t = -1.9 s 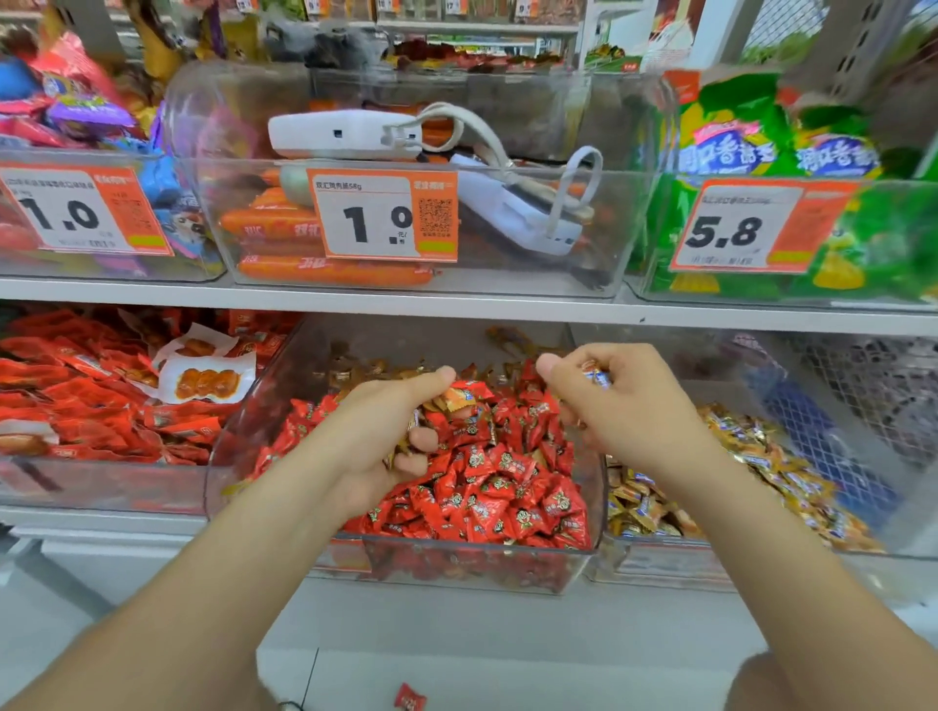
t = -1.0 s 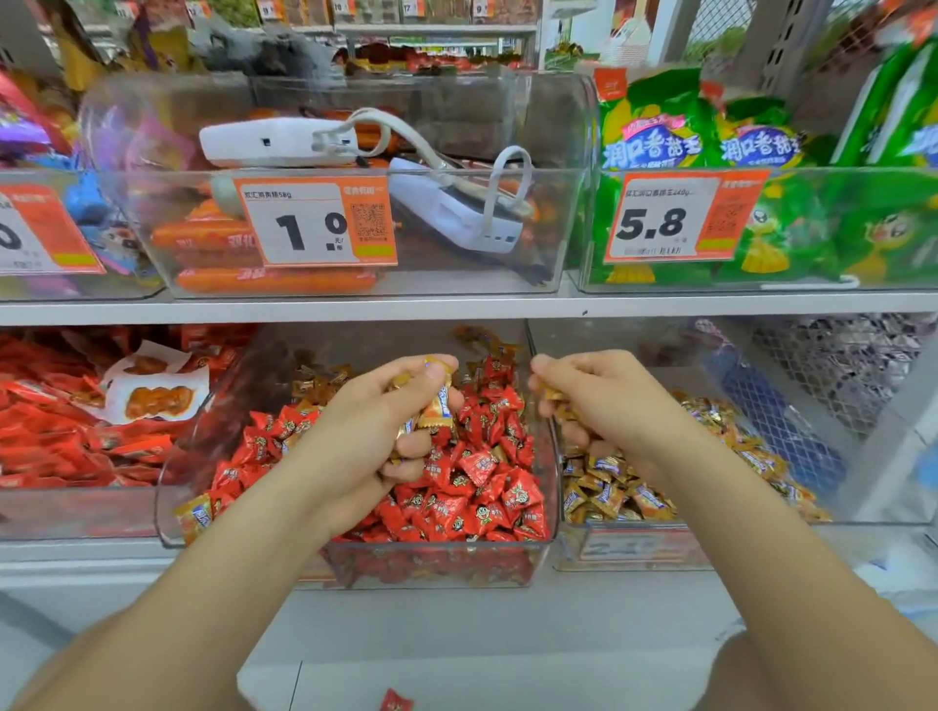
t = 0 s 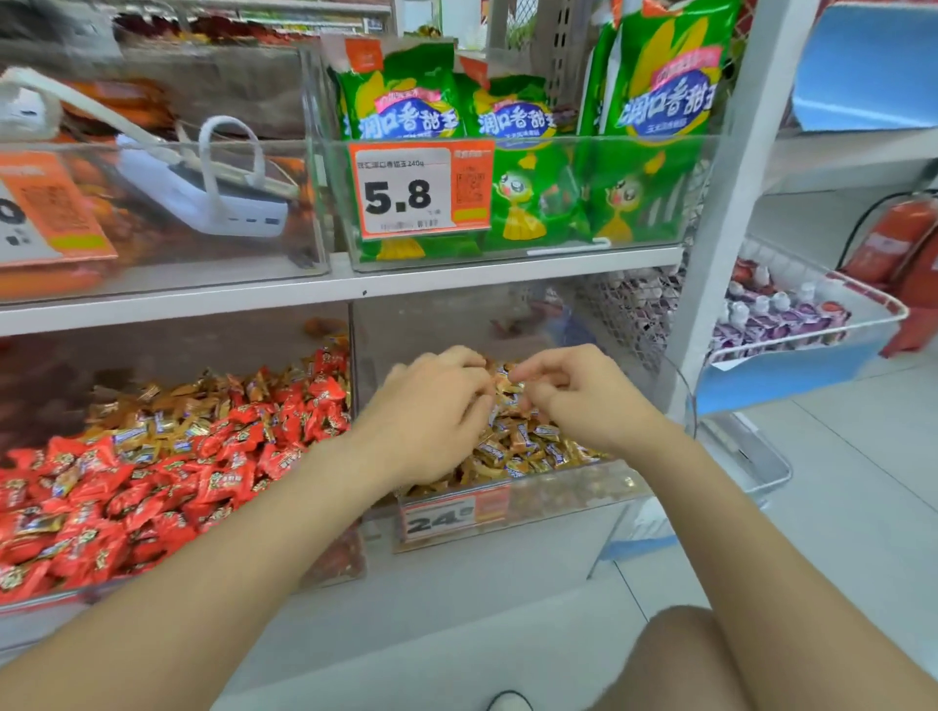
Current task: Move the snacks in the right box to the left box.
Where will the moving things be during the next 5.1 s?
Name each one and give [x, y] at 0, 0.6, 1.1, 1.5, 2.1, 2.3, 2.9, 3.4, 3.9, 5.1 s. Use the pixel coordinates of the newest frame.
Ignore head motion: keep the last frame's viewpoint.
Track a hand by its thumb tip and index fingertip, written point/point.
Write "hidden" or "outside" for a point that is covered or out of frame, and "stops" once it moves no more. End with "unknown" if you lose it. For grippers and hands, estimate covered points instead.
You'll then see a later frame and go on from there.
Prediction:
large handful of gold-wrapped candies: hidden [174, 410] [154, 406] [166, 394] [139, 429] [120, 469] [174, 446] [128, 450] [165, 418] [133, 430]
left hand: [491, 391]/[493, 406] [186, 457]/[90, 422] [167, 461]/[118, 402] [173, 462]/[159, 405] [132, 523]/[139, 392] [120, 567]/[140, 419] [181, 524]/[156, 433] [139, 508]/[127, 395] [162, 462]/[166, 425] [113, 487]/[76, 487]
right hand: [541, 387]/[510, 380] [219, 437]/[252, 398] [168, 440]/[203, 373] [182, 449]/[204, 408] [183, 494]/[127, 360] [160, 544]/[126, 413] [196, 518]/[185, 398] [120, 530]/[110, 417] [154, 427]/[155, 425] [193, 386]/[226, 411]

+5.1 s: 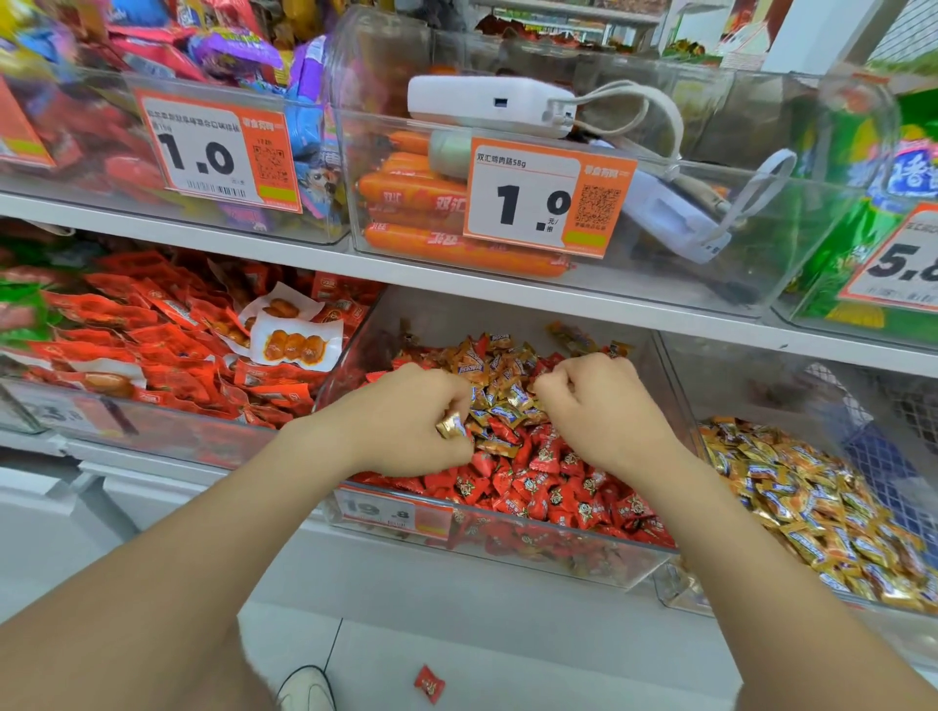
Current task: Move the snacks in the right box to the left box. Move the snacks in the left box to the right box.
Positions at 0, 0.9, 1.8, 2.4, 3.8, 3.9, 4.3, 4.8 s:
large handful of gold-wrapped candies: [495, 400] [484, 393] [497, 381] [564, 389] hidden hidden hidden hidden
left hand: [467, 444]/[445, 434] [472, 412]/[478, 360] [477, 372]/[471, 379] [573, 375]/[563, 395] [735, 428]/[691, 456] [603, 395]/[572, 425] [495, 416]/[434, 383] [497, 434]/[459, 354]
right hand: [549, 377]/[580, 413] [494, 414]/[509, 381] [517, 366]/[511, 369] [572, 377]/[556, 392] [808, 447]/[780, 451] [749, 434]/[723, 440] [542, 393]/[556, 391] [500, 402]/[508, 398]

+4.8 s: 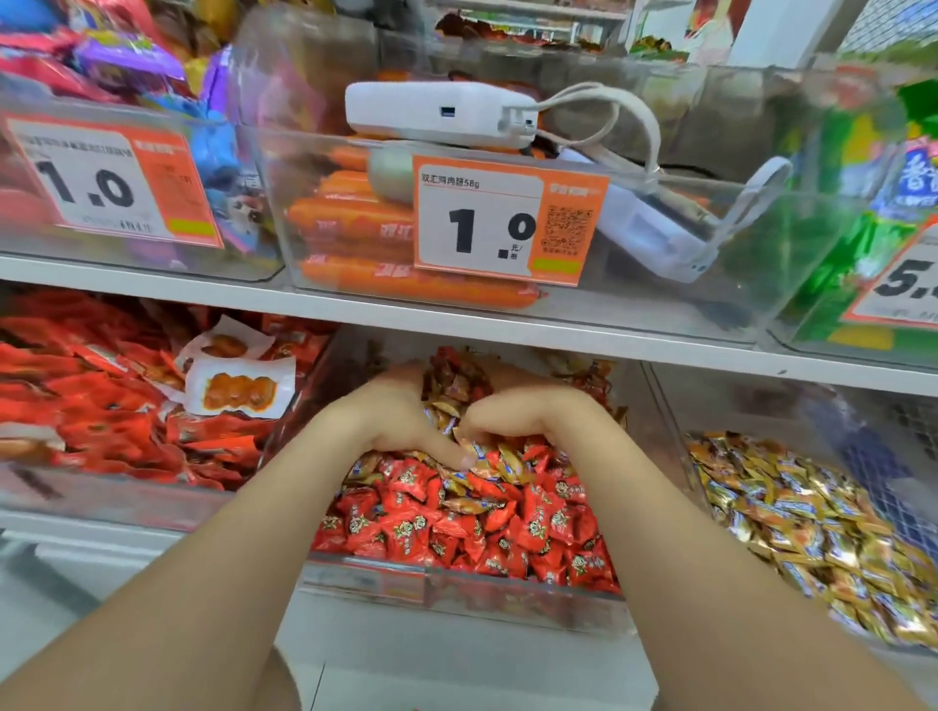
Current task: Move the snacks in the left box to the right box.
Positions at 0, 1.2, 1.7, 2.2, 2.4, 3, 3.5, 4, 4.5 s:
handful of gold-wrapped candies: hidden hidden [532, 434] [534, 423] [537, 417] [546, 396] [525, 416] [437, 455] [521, 407]
handful of gold-wrapped candies: hidden hidden hidden hidden hidden hidden [368, 472] [390, 456] [389, 419]
left hand: [474, 473]/[431, 380] [499, 498]/[521, 399] [459, 452]/[477, 438] [441, 386]/[418, 424] [460, 388]/[427, 419] [388, 365]/[422, 394] [396, 508]/[389, 459] [406, 479]/[390, 464] [445, 401]/[395, 456]
right hand: [476, 436]/[485, 430] [515, 434]/[519, 452] [521, 442]/[512, 438] [540, 418]/[528, 420] [526, 398]/[555, 436] [503, 399]/[509, 388] [503, 409]/[476, 407] [422, 468]/[449, 474] [493, 396]/[540, 440]

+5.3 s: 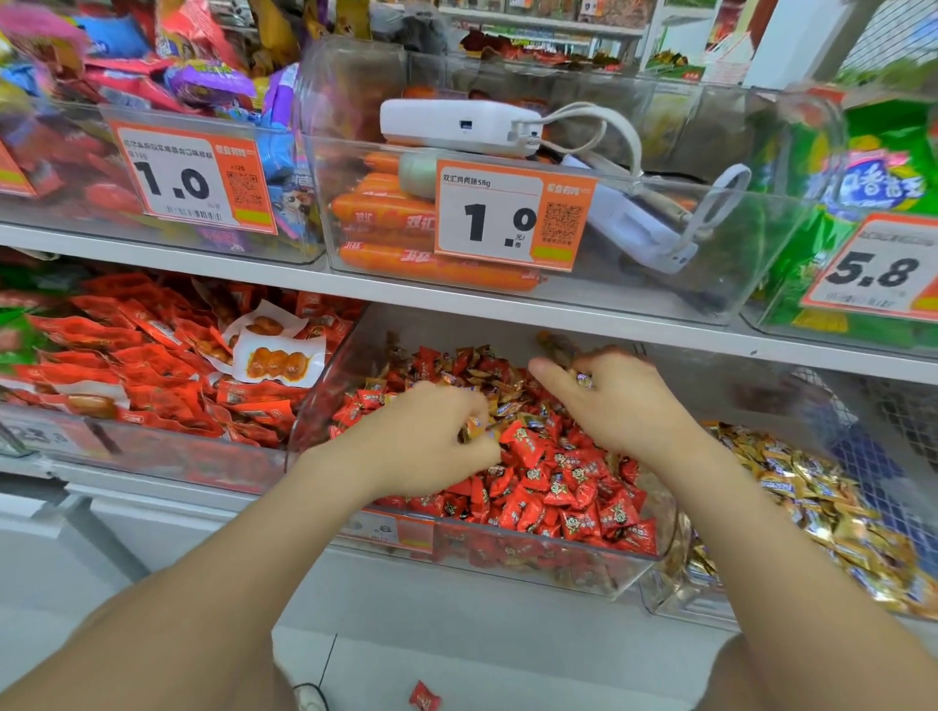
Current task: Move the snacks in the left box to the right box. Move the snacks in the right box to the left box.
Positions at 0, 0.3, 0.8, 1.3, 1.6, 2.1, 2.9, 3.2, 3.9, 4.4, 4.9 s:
handful of gold-wrapped candies: [582, 380] [546, 392] [550, 387] [554, 382] [542, 385] [490, 378] [489, 391] [523, 385] [608, 413] [779, 471] hidden
handful of gold-wrapped candies: [472, 427] [462, 397] [451, 379] [440, 360] [433, 368] [436, 386] [421, 371] [452, 391] [490, 392] [741, 459] [781, 493]
left hand: [495, 440]/[471, 448] [479, 391]/[442, 408] [491, 426]/[505, 394] [451, 363]/[418, 384] [452, 366]/[426, 394] [449, 393]/[461, 385] [436, 372]/[428, 389] [481, 395]/[486, 398] [504, 385]/[490, 402] [778, 468]/[739, 483] [781, 529]/[766, 467]
right hand: [535, 360]/[589, 412] [508, 382]/[526, 407] [538, 424]/[508, 396] [539, 378]/[533, 396] [506, 382]/[547, 417] [482, 384]/[475, 380] [468, 397]/[466, 392] [510, 372]/[510, 363] [572, 391]/[562, 397] [805, 443]/[769, 423] [808, 556]/[838, 559]

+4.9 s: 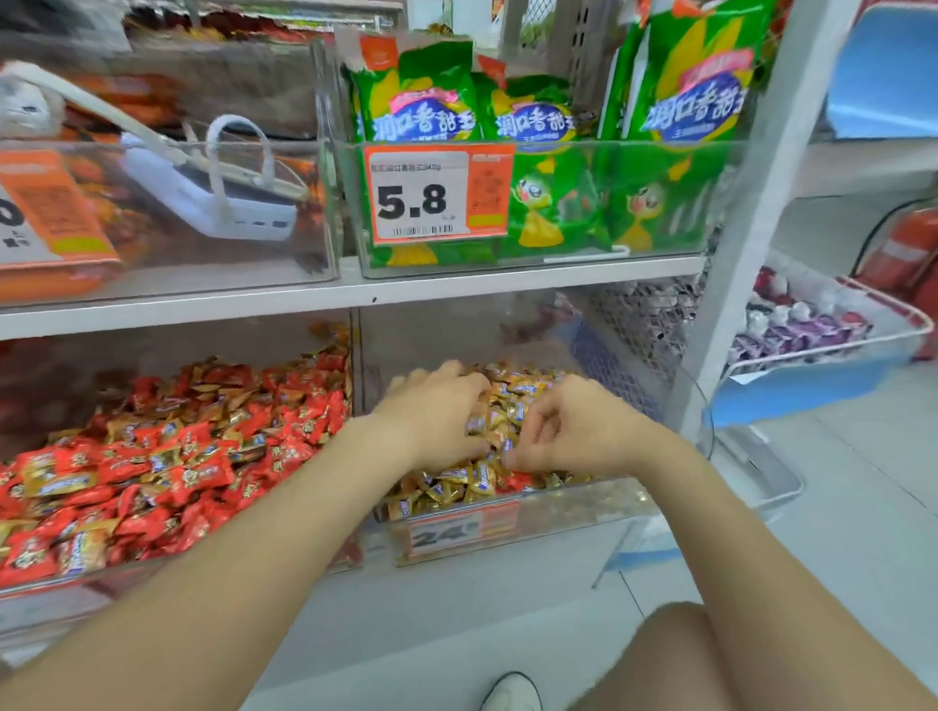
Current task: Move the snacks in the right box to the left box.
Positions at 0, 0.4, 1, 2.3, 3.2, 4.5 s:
left hand: [490, 447]/[482, 395] [393, 429]/[386, 432] [151, 468]/[159, 429] [124, 548]/[45, 550] [59, 446]/[71, 442] [177, 411]/[120, 457]
right hand: [505, 463]/[530, 457] [492, 396]/[493, 418] [249, 434]/[233, 429] [159, 493]/[205, 472] [169, 504]/[172, 453] [190, 415]/[214, 431]

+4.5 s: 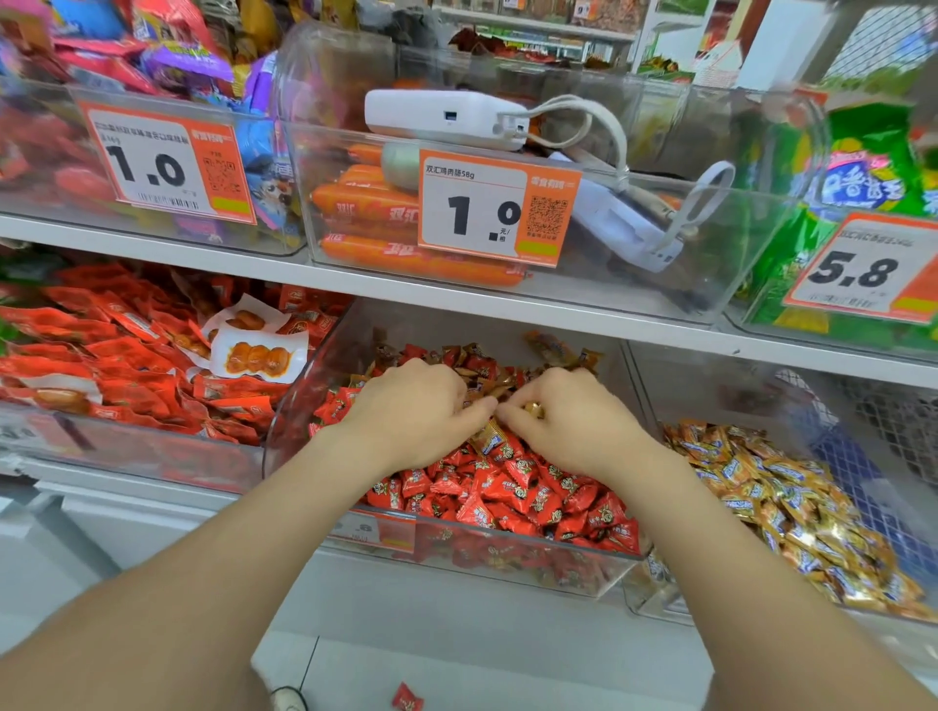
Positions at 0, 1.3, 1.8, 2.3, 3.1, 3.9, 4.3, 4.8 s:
bunch of gold-wrapped candies: [532, 410] [512, 399] [513, 362] [512, 378] [510, 405] [520, 429] [565, 410] [541, 432]
few gold-wrapped candies: hidden [389, 405] hidden hidden [419, 389] [495, 430] [469, 407] [462, 411]
left hand: [489, 396]/[437, 422] [435, 409]/[399, 436] [405, 375]/[411, 373] [421, 396]/[442, 367] [436, 379]/[437, 373] [504, 442]/[506, 433] [489, 410]/[493, 411] [487, 410]/[450, 411]
right hand: [496, 403]/[501, 421] [477, 403]/[502, 410] [499, 360]/[497, 363] [458, 401]/[483, 387] [494, 394]/[499, 390] [512, 441]/[517, 429] [542, 401]/[540, 412] [515, 421]/[524, 436]

